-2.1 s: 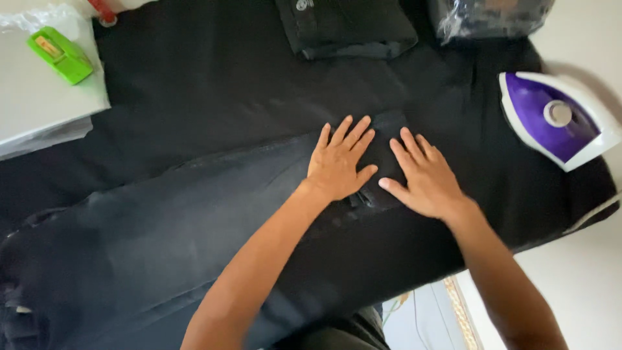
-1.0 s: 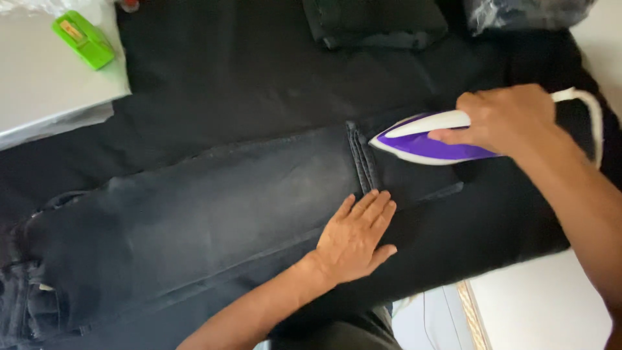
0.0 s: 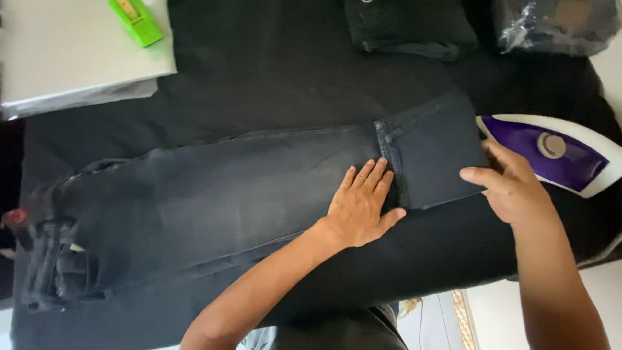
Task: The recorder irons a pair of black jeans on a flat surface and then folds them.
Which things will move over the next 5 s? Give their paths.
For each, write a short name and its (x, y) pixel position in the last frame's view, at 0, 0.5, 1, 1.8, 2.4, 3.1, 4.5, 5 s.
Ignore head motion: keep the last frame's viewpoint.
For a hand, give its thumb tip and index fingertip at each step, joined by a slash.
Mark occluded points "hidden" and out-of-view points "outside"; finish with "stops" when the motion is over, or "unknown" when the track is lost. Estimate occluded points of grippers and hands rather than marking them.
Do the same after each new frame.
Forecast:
faded black jeans with orange label: (253, 199) (189, 211) (200, 206) (200, 206) (200, 206) (200, 206) (200, 206) (214, 212)
purple and white iron: (552, 153) (552, 153) (535, 154) (334, 167) (323, 174) (349, 178) hidden hidden
left hand: (400, 212)/(387, 169) (265, 174)/(258, 166) (312, 189)/(290, 146) (315, 266)/(290, 224) (308, 260)/(285, 226) (301, 256)/(280, 226) (310, 225)/(281, 185) (287, 219)/(274, 185)
right hand: (462, 172)/(467, 155) (326, 202)/(330, 174) (486, 128)/(511, 110) (338, 188)/(372, 151) (315, 174)/(358, 147) (347, 196)/(382, 157) (421, 140)/(441, 127) (334, 164)/(335, 146)

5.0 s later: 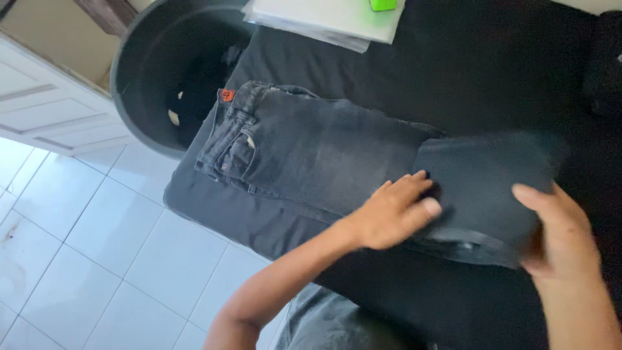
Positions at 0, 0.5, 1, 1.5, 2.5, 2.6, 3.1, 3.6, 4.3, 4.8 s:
faded black jeans with orange label: (374, 173) (325, 161) (278, 151) (352, 170) (476, 227) (474, 223) (470, 224) (473, 216) (485, 212) (472, 231)
left hand: (435, 215)/(426, 181) (329, 151)/(334, 147) (209, 123)/(193, 119) (293, 154)/(275, 148) (412, 178)/(393, 143) (390, 203)/(372, 181) (371, 231)/(376, 224) (419, 257)/(438, 240) (448, 238)/(435, 173) (452, 236)/(449, 161)
right hand: (512, 194)/(508, 178) (431, 205)/(410, 185) (384, 162)/(381, 158) (422, 175)/(423, 167) (504, 188)/(518, 181) (494, 178)/(509, 169) (397, 138)/(422, 142) (426, 147)/(459, 148) (496, 155)/(535, 168) (457, 265)/(507, 223)

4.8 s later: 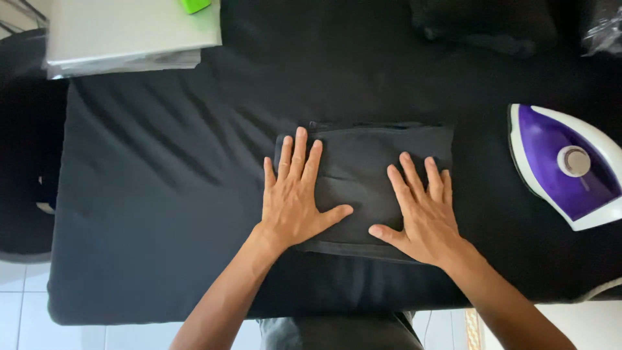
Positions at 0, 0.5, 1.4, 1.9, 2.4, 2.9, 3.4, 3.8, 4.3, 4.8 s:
purple and white iron: (569, 165) (483, 172) (319, 184) (307, 184) (343, 204) (345, 166) (304, 146) (310, 153) (283, 199) (349, 186)
left hand: (352, 208)/(316, 141) (291, 228)/(255, 197) (298, 143)/(295, 144) (300, 143)/(295, 146) (298, 145)/(296, 146) (308, 226)/(266, 190) (314, 225)/(260, 196) (317, 226)/(259, 194) (323, 234)/(246, 202) (318, 232)/(245, 199)

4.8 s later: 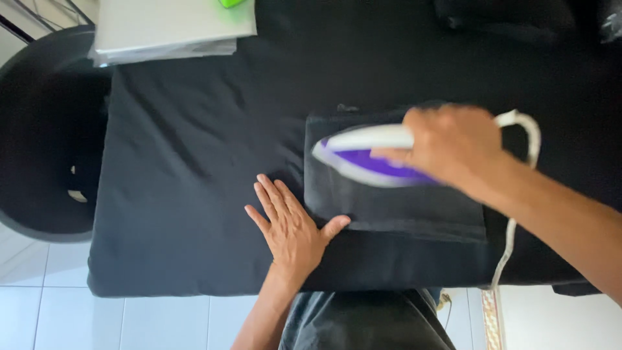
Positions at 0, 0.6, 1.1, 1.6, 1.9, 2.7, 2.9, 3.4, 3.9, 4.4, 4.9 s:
faded black jeans with orange label: (395, 175) (395, 175) (395, 175) (395, 175) (395, 175) (418, 108) (488, 53) (403, 145) (396, 152) (387, 152) (387, 152)
purple and white iron: (394, 156) (491, 216) (477, 127) (507, 210) (600, 183) outside outside outside (582, 168) (445, 113) (414, 100)
left hand: (346, 215)/(275, 182) (358, 169)/(349, 128) (356, 173)/(346, 128) (356, 174)/(345, 131) (357, 170)/(346, 125) (363, 95)/(354, 18) (371, 97)/(409, 22) (343, 150)/(314, 135) (341, 126)/(321, 125) (321, 124)/(296, 109) (334, 195)/(312, 194)
right hand: (380, 165)/(420, 142) (474, 217)/(516, 207) (464, 143)/(509, 125) (491, 220)/(531, 201) (599, 177)/outside (497, 87)/(513, 47) (555, 119)/(580, 92) (555, 193)/(568, 172) (578, 172)/(595, 170) (402, 152)/(446, 143) (389, 138)/(437, 119)

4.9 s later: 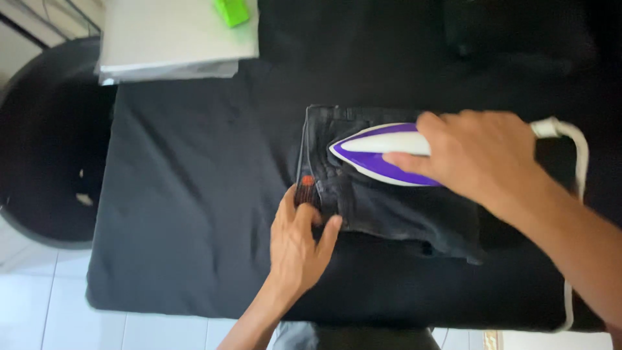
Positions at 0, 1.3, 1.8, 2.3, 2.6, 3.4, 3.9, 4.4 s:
purple and white iron: (413, 154) (462, 167) (490, 178) (497, 226) (546, 181) (609, 193) outside hidden
left hand: (336, 220)/(314, 218) (323, 216)/(301, 196) (345, 162)/(345, 126) (346, 161)/(345, 123) (346, 160)/(345, 122) (344, 162)/(342, 125) (299, 156)/(283, 134) (305, 152)/(293, 157)
right hand: (392, 165)/(440, 146) (450, 175)/(486, 165) (463, 185)/(502, 175) (470, 232)/(506, 223) (522, 183)/(569, 178) (589, 192)/(621, 185) outside unknown

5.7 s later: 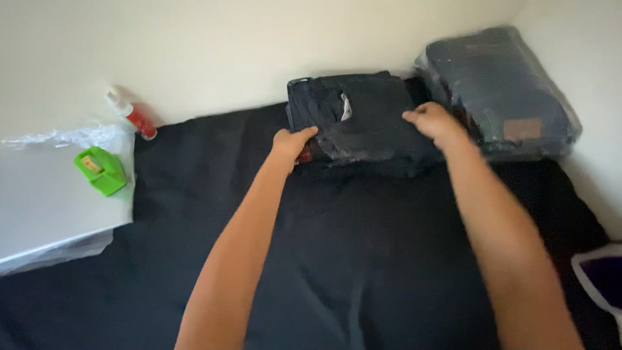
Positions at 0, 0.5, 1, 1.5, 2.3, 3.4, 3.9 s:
faded black jeans with orange label: (360, 117) (366, 134) (340, 273) (340, 273) (340, 273) (335, 270) (369, 127)
folded black jeans with white logo: (374, 167) (374, 167) (374, 167) (387, 124) (343, 262) (339, 250) (381, 106)
left hand: (317, 132)/(301, 143) (310, 136)/(295, 131) (245, 271)/(230, 250) (352, 121)/(339, 124) (285, 275)/(261, 263) (279, 260)/(269, 247) (328, 101)/(307, 108)
right hand: (407, 112)/(419, 111) (426, 119)/(437, 106) (429, 210)/(434, 199) (420, 116)/(440, 109) (390, 236)/(395, 229) (377, 235)/(383, 221) (429, 90)/(438, 92)

